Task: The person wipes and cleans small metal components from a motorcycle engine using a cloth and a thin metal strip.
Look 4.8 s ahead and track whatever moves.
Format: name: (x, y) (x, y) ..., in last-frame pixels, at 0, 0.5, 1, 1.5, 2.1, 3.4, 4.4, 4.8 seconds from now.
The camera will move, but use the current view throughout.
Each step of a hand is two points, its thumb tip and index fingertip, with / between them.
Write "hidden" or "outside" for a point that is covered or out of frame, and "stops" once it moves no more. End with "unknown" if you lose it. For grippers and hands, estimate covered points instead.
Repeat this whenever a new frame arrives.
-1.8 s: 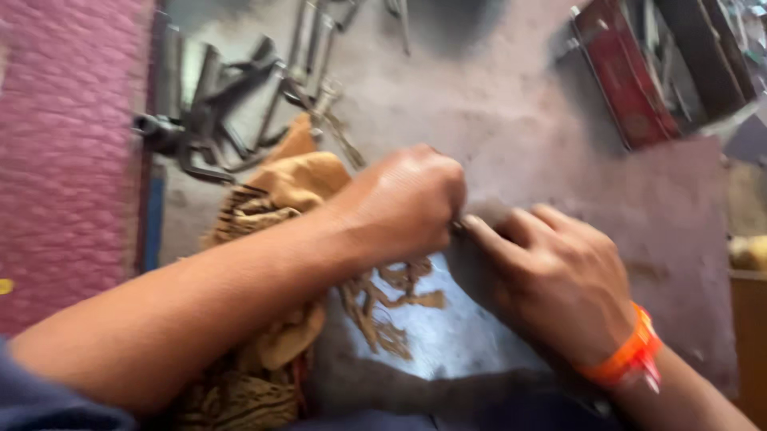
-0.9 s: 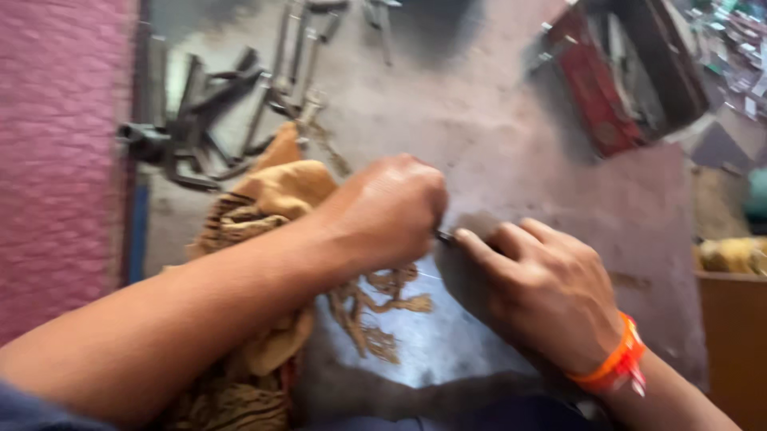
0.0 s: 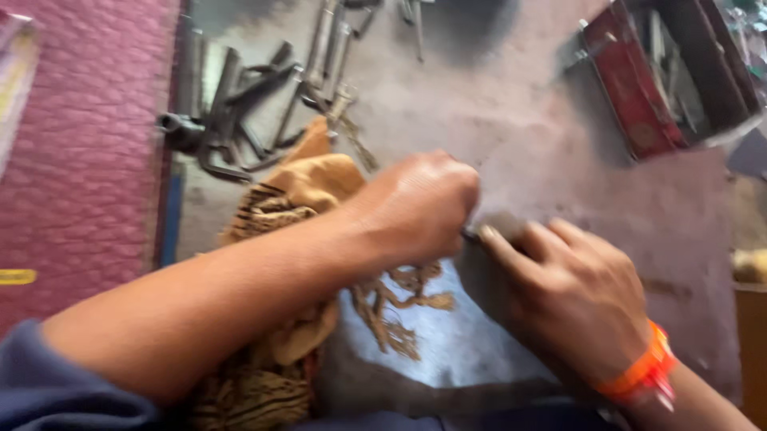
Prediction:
small dark metal rod (hex key): (469, 235) (471, 228) (493, 220) (507, 226) (498, 233) (485, 229) (489, 235) (470, 227)
thin metal strip: hidden hidden (503, 229) (518, 232) (525, 235) (495, 231) stops
left hand: (435, 221)/(441, 218) (438, 223)/(444, 222) (481, 252)/(453, 248) (478, 262)/(473, 265) (489, 227)/(492, 220) (464, 226)/(461, 227) (454, 224)/(457, 228) (446, 226)/(448, 230)
right hand: (493, 270)/(480, 230) (492, 249)/(473, 220) (530, 254)/(518, 224) (541, 265)/(526, 230) (549, 261)/(536, 233) (526, 261)/(500, 226) (523, 260)/(498, 226) (521, 253)/(488, 222)

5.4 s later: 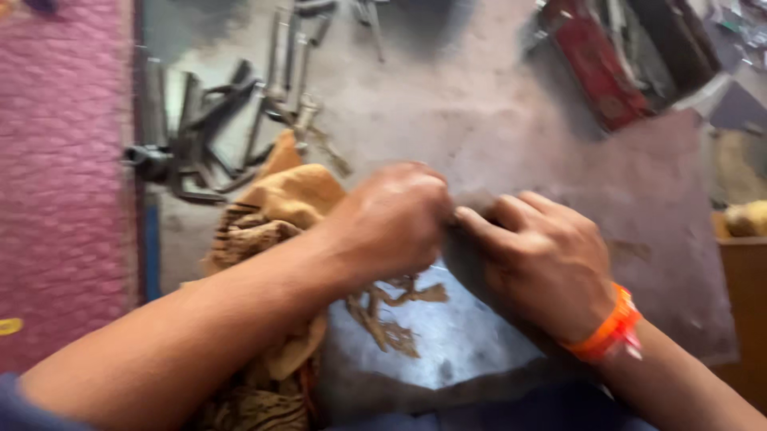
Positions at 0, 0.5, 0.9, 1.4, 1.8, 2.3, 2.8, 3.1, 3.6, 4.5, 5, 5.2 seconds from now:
thin metal strip: (477, 230) (475, 228) (467, 225) (501, 220) (475, 232) (489, 232) (504, 232) (465, 231) (447, 233) (442, 226) (498, 220) (511, 218)
left hand: (424, 229)/(424, 235) (441, 228)/(435, 233) (436, 226)/(432, 232) (440, 239)/(438, 226) (438, 232)/(435, 225) (434, 227)/(437, 228) (479, 327)/(492, 263) (457, 310)/(462, 243) (467, 333)/(443, 280) (432, 322)/(434, 278) (469, 302)/(452, 258) (468, 271)/(436, 260)
right hand: (488, 247)/(461, 215) (514, 253)/(482, 226) (500, 249)/(468, 223) (526, 234)/(514, 215) (508, 252)/(488, 226) (491, 250)/(467, 223) (530, 256)/(517, 224) (494, 257)/(473, 226) (478, 267)/(451, 229) (470, 267)/(447, 227) (523, 245)/(508, 213) (541, 242)/(523, 211)

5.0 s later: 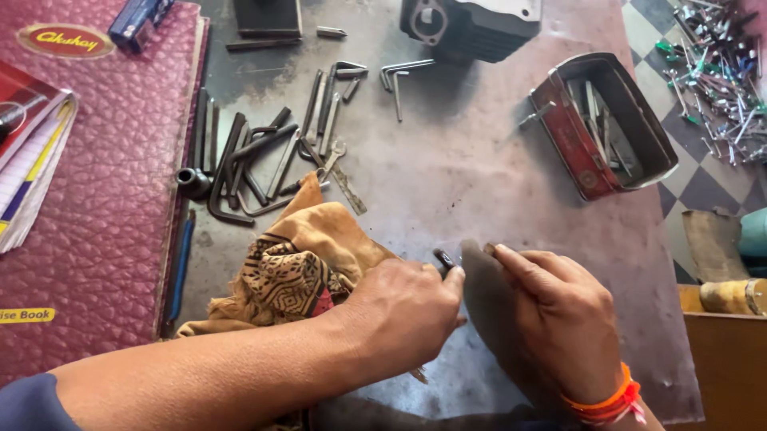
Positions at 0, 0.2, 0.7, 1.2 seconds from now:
left hand: (461, 322)/(447, 282) (461, 293)/(433, 282) (429, 262)/(422, 253) (442, 261)/(436, 254)
right hand: (510, 272)/(498, 243) (526, 271)/(511, 242) (517, 275)/(505, 249) (502, 280)/(490, 254)

